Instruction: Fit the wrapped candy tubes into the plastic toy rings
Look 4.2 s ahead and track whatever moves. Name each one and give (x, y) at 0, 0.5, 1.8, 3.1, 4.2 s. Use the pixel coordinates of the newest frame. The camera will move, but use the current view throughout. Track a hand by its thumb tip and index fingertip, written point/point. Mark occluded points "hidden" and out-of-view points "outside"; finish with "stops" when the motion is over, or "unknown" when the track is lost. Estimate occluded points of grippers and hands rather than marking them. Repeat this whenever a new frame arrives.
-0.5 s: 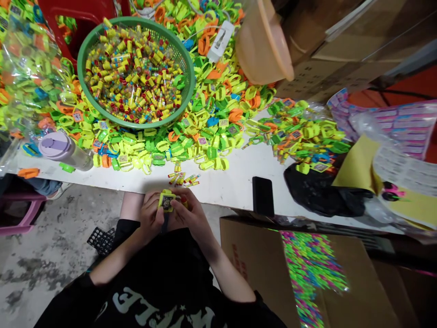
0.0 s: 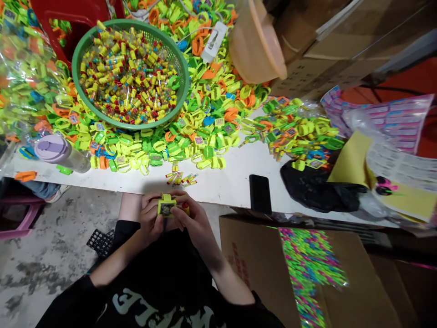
yellow toy ring with square picture face: (166, 208) (166, 203) (167, 203) (170, 208) (188, 212)
wrapped candy tube with yellow cap: (165, 224) (163, 223) (164, 223) (163, 236) (180, 234)
small bunch of red and yellow candy tubes: (185, 210) (186, 213) (191, 222) (204, 218) (210, 221)
left hand: (162, 216)/(174, 205) (157, 207)/(170, 203) (157, 204)/(170, 203) (156, 205)/(169, 224) (176, 216)/(189, 210)
right hand: (170, 208)/(171, 206) (167, 213)/(167, 195) (174, 217)/(170, 208) (207, 202)/(186, 199) (188, 220)/(193, 204)

